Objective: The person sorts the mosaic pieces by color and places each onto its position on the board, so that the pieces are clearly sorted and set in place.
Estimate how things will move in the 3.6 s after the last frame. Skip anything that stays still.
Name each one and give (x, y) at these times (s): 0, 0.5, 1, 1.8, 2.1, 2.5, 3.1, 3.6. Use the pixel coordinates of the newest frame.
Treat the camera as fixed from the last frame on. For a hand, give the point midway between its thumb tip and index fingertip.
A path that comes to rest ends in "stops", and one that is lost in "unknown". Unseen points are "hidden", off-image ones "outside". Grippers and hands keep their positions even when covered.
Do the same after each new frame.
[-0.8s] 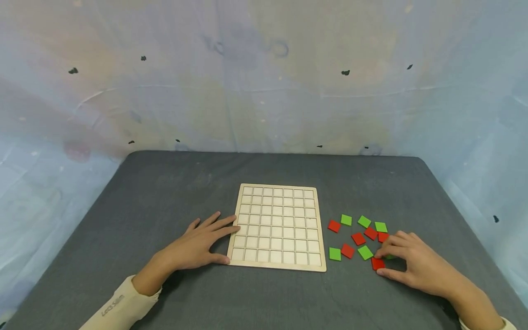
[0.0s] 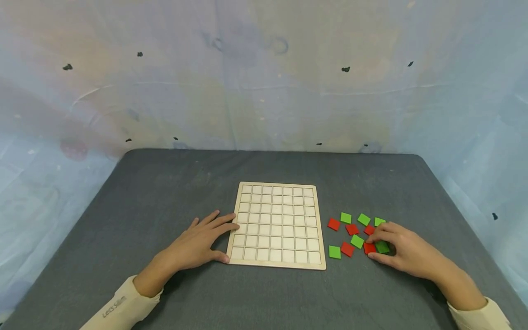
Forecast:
red square mosaic tile: (370, 248) (354, 232) (370, 251) (356, 232) (347, 230) (342, 225) (332, 241) (313, 226)
red square mosaic tile: (352, 229) (343, 222) (343, 222) (343, 222) (341, 221) hidden hidden hidden
red square mosaic tile: (370, 230) (352, 217) (352, 218) (357, 221) (359, 223) (358, 222) hidden hidden
green square mosaic tile: (357, 241) (345, 236) (344, 237) (344, 237) (344, 237) (344, 237) (344, 237) hidden
green square mosaic tile: (383, 247) (382, 249) (382, 249) (367, 233) (365, 232) hidden hidden hidden
green square mosaic tile: (364, 219) (354, 209) (352, 207) (352, 207) (352, 207) (352, 207) (352, 207) hidden
green square mosaic tile: (346, 218) (341, 212) (340, 212) (340, 212) (338, 212) (333, 207) (334, 207) hidden
right hand: (366, 254) (349, 236) (366, 256) (349, 236) (342, 234) (336, 229) (327, 244) (308, 231)

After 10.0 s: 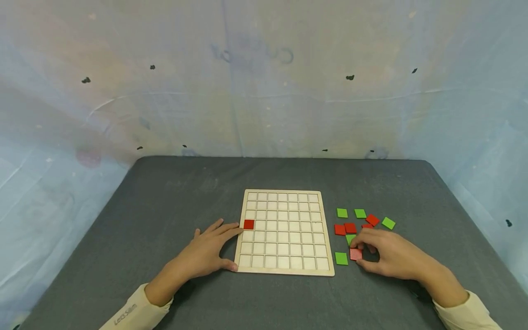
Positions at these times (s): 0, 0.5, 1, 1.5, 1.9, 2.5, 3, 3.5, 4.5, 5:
red square mosaic tile: (356, 254) (356, 255) (355, 264) (349, 270) (349, 268) (346, 260) (337, 250) (335, 246) (314, 242) (308, 243)
green square mosaic tile: (342, 258) (342, 258) (342, 258) (338, 248) stops
right hand: (351, 257) (349, 259) (348, 269) (342, 275) (342, 271) (340, 265) (333, 253) (332, 250) (310, 246) (303, 248)

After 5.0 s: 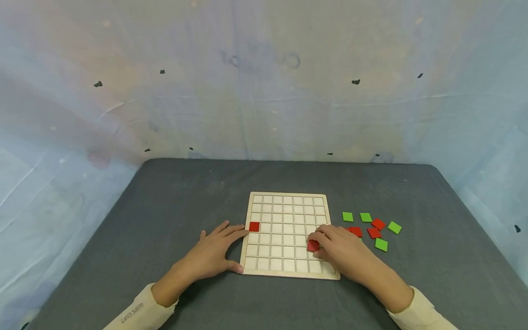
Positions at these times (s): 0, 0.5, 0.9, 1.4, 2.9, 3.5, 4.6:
red square mosaic tile: (314, 246) (304, 237) (282, 227) (269, 220) (266, 226) stops
right hand: (308, 250) (300, 241) (278, 232) (264, 224) (261, 228) stops

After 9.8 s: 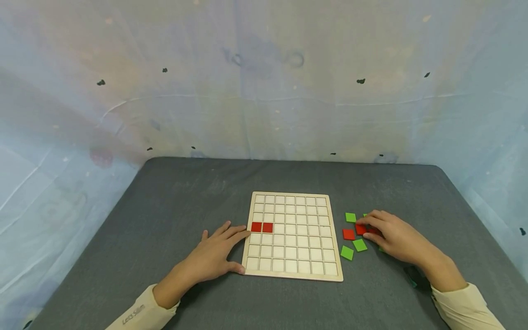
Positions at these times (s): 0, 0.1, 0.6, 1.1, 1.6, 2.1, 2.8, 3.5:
red square mosaic tile: (361, 229) (361, 229) (362, 229) (364, 226) (354, 227) (346, 229) (335, 231) (320, 232)
right hand: (357, 232) (358, 231) (357, 231) (359, 229) (350, 230) (342, 231) (331, 234) (316, 236)

